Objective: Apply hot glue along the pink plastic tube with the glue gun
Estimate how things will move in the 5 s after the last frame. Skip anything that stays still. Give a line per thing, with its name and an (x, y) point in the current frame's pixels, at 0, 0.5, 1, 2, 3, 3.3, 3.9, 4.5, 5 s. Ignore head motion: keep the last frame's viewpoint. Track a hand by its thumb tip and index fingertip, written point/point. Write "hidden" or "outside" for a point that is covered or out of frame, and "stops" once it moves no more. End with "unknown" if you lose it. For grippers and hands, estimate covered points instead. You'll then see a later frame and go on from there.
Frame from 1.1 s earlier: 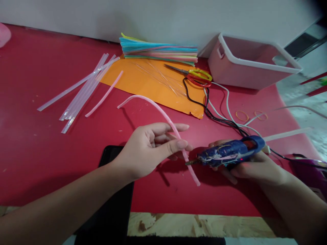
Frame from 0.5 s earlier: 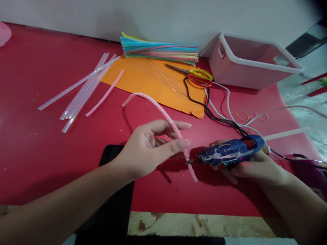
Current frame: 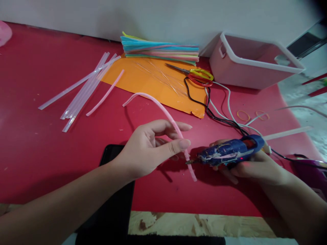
left hand: (198, 144)/(183, 141) (201, 143)/(186, 138) (201, 145)/(185, 139) (199, 149)/(188, 133) (196, 150)/(185, 130) (195, 152)/(182, 133) (198, 148)/(185, 130) (199, 152)/(187, 131) (194, 144)/(181, 126)

